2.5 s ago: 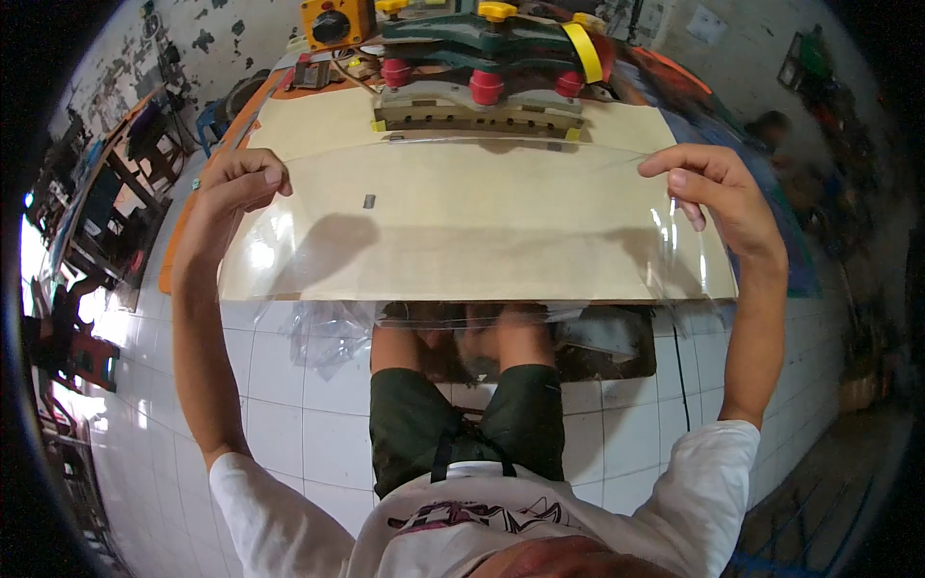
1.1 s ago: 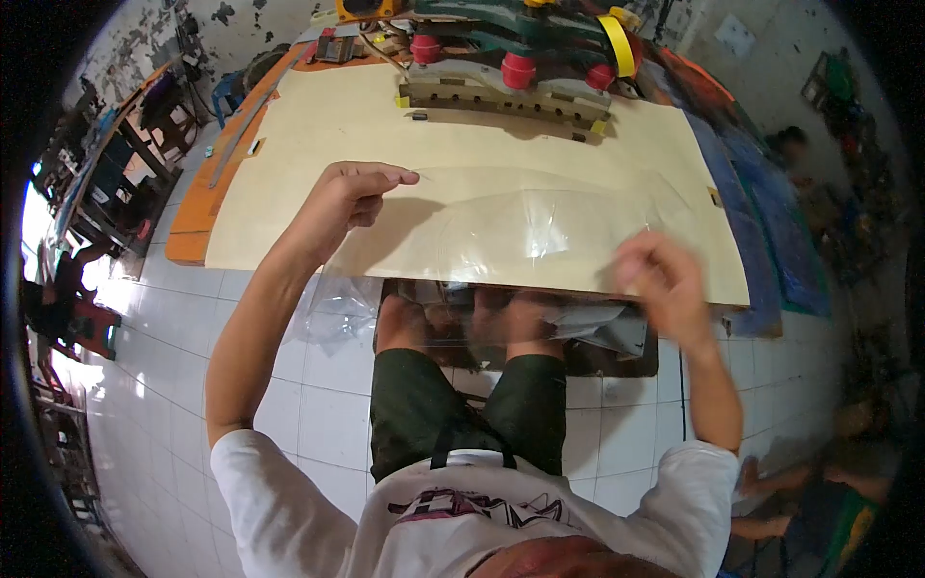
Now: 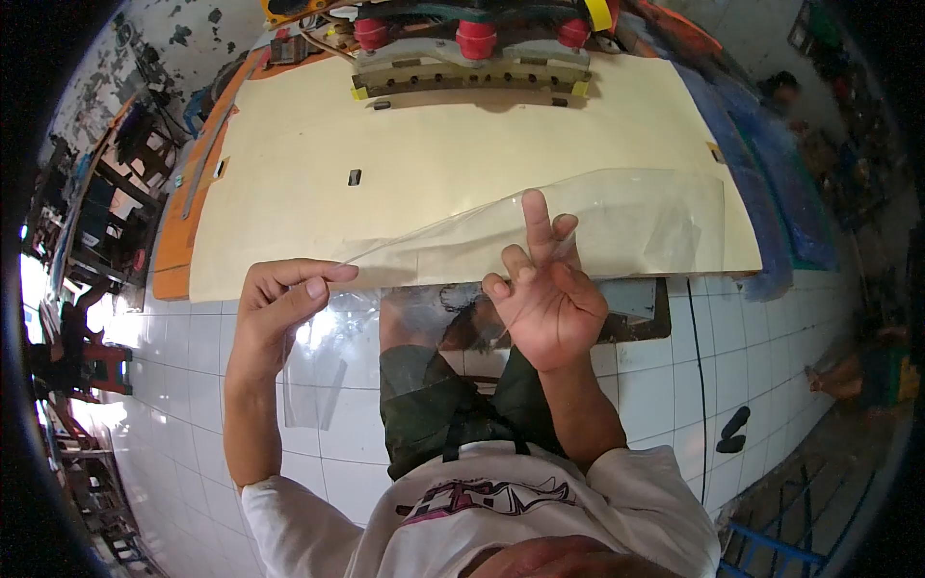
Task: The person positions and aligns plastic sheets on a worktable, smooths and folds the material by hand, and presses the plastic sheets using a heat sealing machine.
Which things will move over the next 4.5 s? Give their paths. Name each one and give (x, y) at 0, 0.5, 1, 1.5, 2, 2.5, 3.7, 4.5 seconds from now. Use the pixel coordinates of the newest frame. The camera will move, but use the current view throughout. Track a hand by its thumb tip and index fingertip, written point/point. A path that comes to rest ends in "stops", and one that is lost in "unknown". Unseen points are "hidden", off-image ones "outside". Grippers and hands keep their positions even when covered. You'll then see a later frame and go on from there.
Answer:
long clear plastic strip: (491, 267) (476, 256) (471, 271) (516, 259) (553, 266) (548, 267) (494, 260) (479, 248)
left hand: (324, 284)/(348, 271) (321, 253)/(341, 249) (342, 220)/(351, 232) (386, 388)/(402, 239) (508, 439)/(535, 374) (504, 347)/(502, 299) (493, 277)/(486, 208) (398, 274)/(371, 220)
right hand: (571, 268)/(568, 207) (584, 265)/(554, 201) (646, 209)/(682, 177) (661, 156)/(670, 152) (655, 152)/(669, 157) (669, 160)/(682, 165) (551, 245)/(561, 192) (586, 259)/(605, 204)

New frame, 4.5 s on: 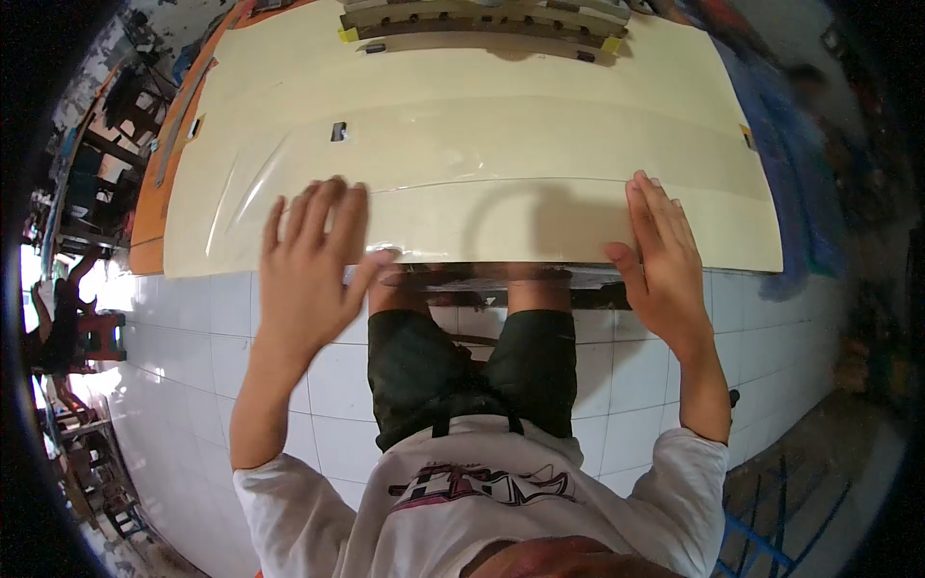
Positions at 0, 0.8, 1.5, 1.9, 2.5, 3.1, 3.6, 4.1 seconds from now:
long clear plastic strip: (484, 224) (444, 204) (461, 149) (460, 82) (449, 77) (466, 84) (448, 78) (454, 77)
left hand: (385, 253)/(354, 187) (305, 141)/(292, 102) (281, 86)/(276, 58) (350, 72)/(337, 47) (345, 70)/(336, 47) unknown
right hand: (608, 245)/(636, 183) (647, 139)/(654, 107) (630, 99)/(649, 76) (621, 91)/(640, 65) stops

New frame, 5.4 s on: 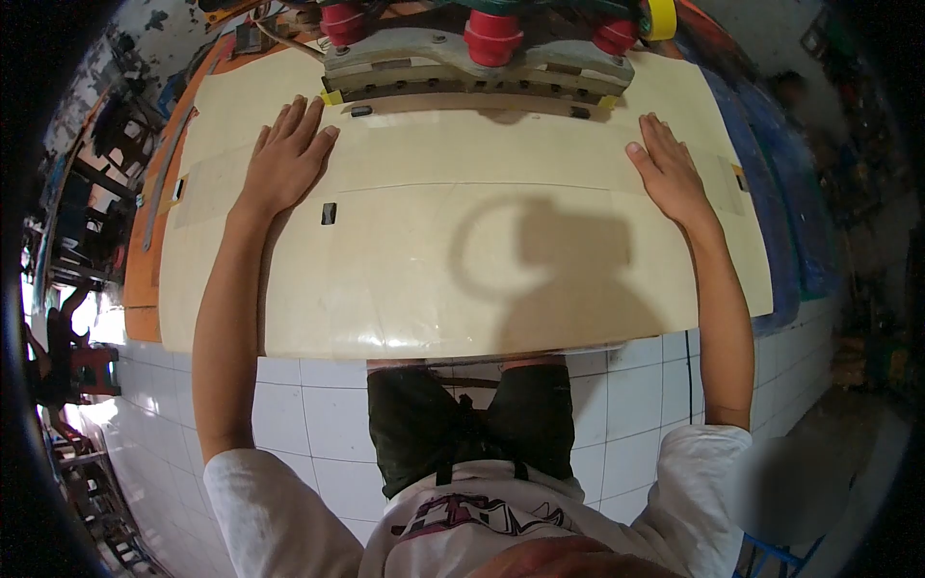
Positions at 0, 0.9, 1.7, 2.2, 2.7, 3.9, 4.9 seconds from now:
long clear plastic strip: (474, 150) (453, 147) (448, 152) (437, 147) (431, 150) (461, 156) (461, 156)
wide clear plastic sheet: hidden hidden hidden hidden hidden (798, 211) (842, 194)

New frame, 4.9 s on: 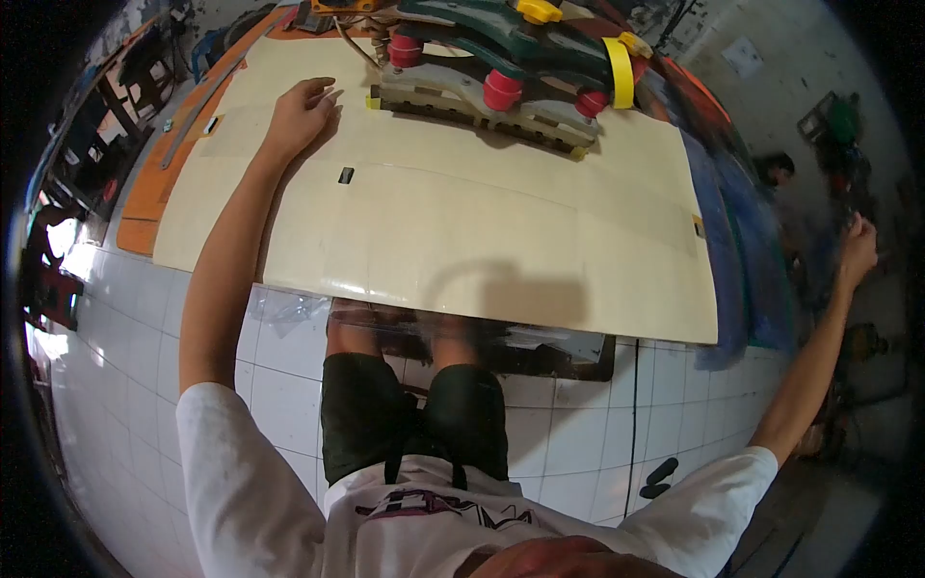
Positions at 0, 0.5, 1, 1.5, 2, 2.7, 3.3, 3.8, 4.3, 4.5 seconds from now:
wide clear plastic sheet: (795, 246) (695, 189) (624, 236) (573, 146) (458, 340) (452, 327) (459, 319) (470, 269) (457, 240) (450, 242)
left hand: (330, 99)/(330, 83) (532, 263)/(569, 198) (638, 137)/(624, 109) unknown
right hand: (856, 216)/(860, 219) (788, 151)/(802, 128) (703, 238)/(717, 164) (798, 169)/(799, 145) (563, 405)/(577, 374) (591, 340)/(606, 325) (607, 323)/(591, 310) (606, 229)/(601, 212) (573, 183)/(571, 179) (573, 182)/(571, 178)

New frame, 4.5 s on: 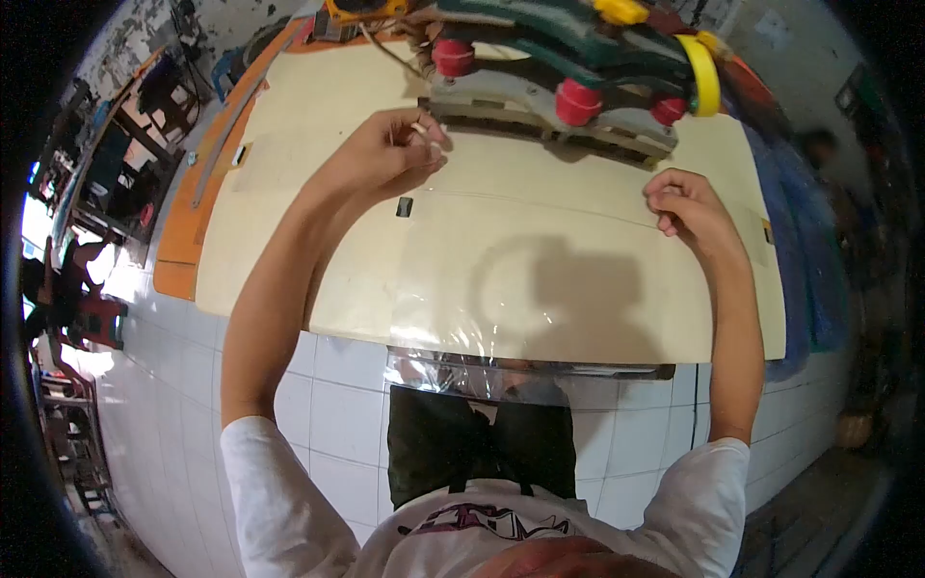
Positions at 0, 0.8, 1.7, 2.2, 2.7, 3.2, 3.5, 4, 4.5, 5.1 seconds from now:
wide clear plastic sheet: (528, 275) (518, 258) stops
left hand: (436, 157)/(442, 151) (437, 147)/(421, 137) (435, 137)/(420, 133) (427, 134)/(413, 131) (432, 134)/(416, 130) (430, 139)/(412, 131) (427, 135)/(411, 127) (429, 131)/(415, 134) (424, 131)/(416, 131) (420, 131)/(415, 128)
right hand: (653, 200)/(650, 195) (651, 188)/(647, 185) (654, 181)/(651, 173) (652, 179)/(652, 174) (651, 179)/(649, 174) (652, 178)/(648, 173) (653, 178)/(648, 173) (651, 179)/(648, 175) (644, 186)/(642, 177) (646, 188)/(643, 181)

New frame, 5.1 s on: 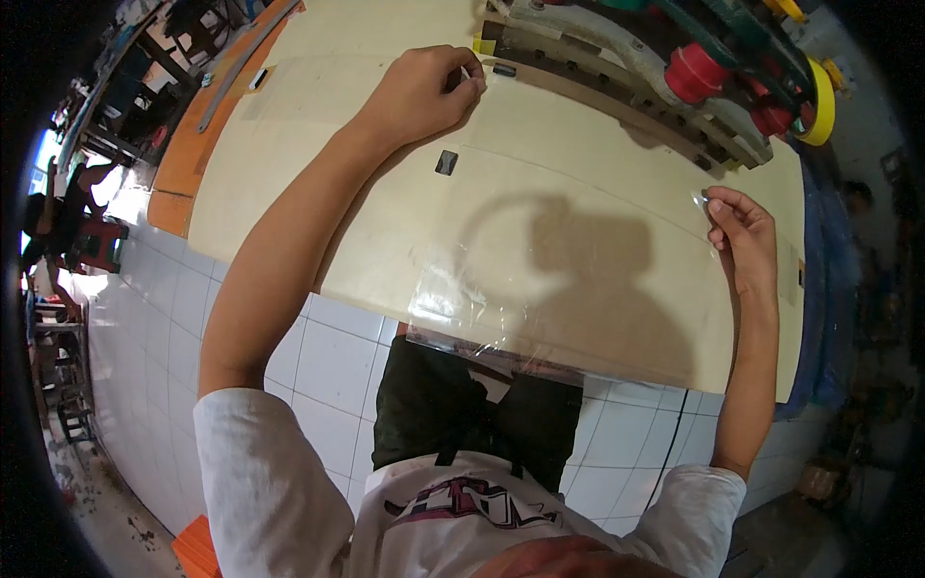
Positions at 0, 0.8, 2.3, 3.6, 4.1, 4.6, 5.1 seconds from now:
wide clear plastic sheet: (564, 240) (565, 242) (560, 239) (574, 246) (581, 246) (581, 246) (591, 253)
left hand: (480, 78)/(473, 73) (487, 99)/(480, 101) (489, 99)/(489, 87) (495, 96)/(496, 88) (492, 96)/(489, 92) (489, 101)/(493, 88) (499, 102)/(495, 87)

